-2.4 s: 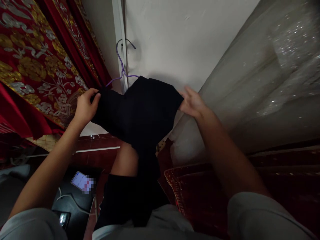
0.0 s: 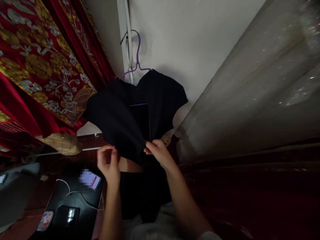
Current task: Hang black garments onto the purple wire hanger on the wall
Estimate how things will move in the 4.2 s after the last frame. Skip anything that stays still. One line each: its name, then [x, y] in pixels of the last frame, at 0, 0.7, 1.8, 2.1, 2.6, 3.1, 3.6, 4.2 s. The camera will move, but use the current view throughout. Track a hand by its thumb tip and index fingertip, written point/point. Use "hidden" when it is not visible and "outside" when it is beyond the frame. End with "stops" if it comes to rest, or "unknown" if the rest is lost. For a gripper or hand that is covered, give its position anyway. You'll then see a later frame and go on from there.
black garment: [136, 120] [137, 118] [140, 126] [142, 145] [142, 164] [138, 130] [141, 144] [147, 126]
purple wire hanger: [138, 72] [138, 72] [138, 72] [138, 72] [138, 72] [138, 72] [138, 72] [157, 69]
left hand: [116, 148]/[112, 146] [144, 147]/[146, 147] [103, 126]/[105, 127] [127, 136]/[128, 138] [144, 143]/[142, 150] [114, 137]/[108, 136] [126, 165]/[129, 157] [115, 126]/[112, 120]
right hand: [141, 142]/[147, 152] [143, 108]/[142, 115] [143, 140]/[146, 146] [136, 154]/[138, 135] [142, 152]/[135, 142] [146, 89]/[146, 94] [139, 94]/[139, 101] [167, 94]/[182, 99]

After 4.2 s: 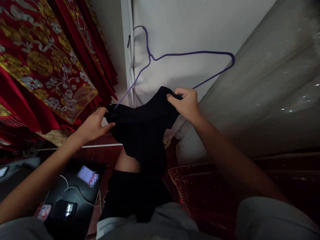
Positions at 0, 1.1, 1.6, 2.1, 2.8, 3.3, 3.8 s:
black garment: [145, 127] [158, 121] [153, 118] [151, 118] [129, 156] [136, 114] [138, 113]
purple wire hanger: [158, 70] [136, 68] [135, 69] [136, 55] [116, 118] [121, 69] [136, 75]
left hand: [114, 125]/[111, 119] [110, 75]/[108, 74] [102, 87]/[103, 93] [115, 73]/[124, 81] [104, 143]/[120, 135] [93, 103]/[85, 87] [136, 131]/[133, 130]

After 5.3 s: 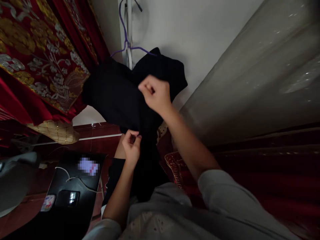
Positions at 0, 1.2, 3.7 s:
black garment: [133, 100] [138, 107] [132, 114]
purple wire hanger: [130, 52] [130, 52] [129, 62]
right hand: [138, 87]/[143, 92] [148, 115]/[153, 118] [148, 83]/[155, 88]

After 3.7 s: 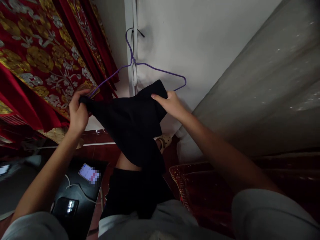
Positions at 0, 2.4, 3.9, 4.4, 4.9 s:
black garment: [136, 123] [144, 114] [141, 110] [148, 118] [122, 120]
purple wire hanger: [135, 75] [94, 65] [148, 51] [140, 66] [142, 63]
left hand: [89, 99]/[92, 92] [105, 71]/[105, 75] [85, 81]/[84, 79] [123, 130]/[120, 125] unknown
right hand: [152, 95]/[159, 100] [161, 107]/[151, 100] unknown

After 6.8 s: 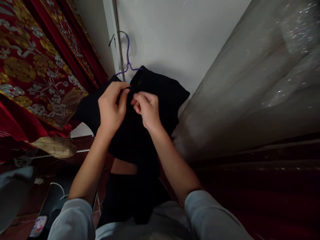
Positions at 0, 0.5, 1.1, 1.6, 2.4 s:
black garment: [134, 127] [130, 121] [133, 143] [144, 133] [139, 125]
purple wire hanger: [128, 69] [128, 69] [128, 69] [128, 69] [147, 70]
left hand: [133, 88]/[130, 89] [90, 127]/[95, 132] [136, 137]/[135, 127] [125, 140]/[118, 137] [102, 119]/[106, 117]
right hand: [132, 94]/[132, 106] [136, 138]/[135, 146] [130, 140]/[128, 131] [155, 93]/[148, 93] [158, 97]/[167, 100]

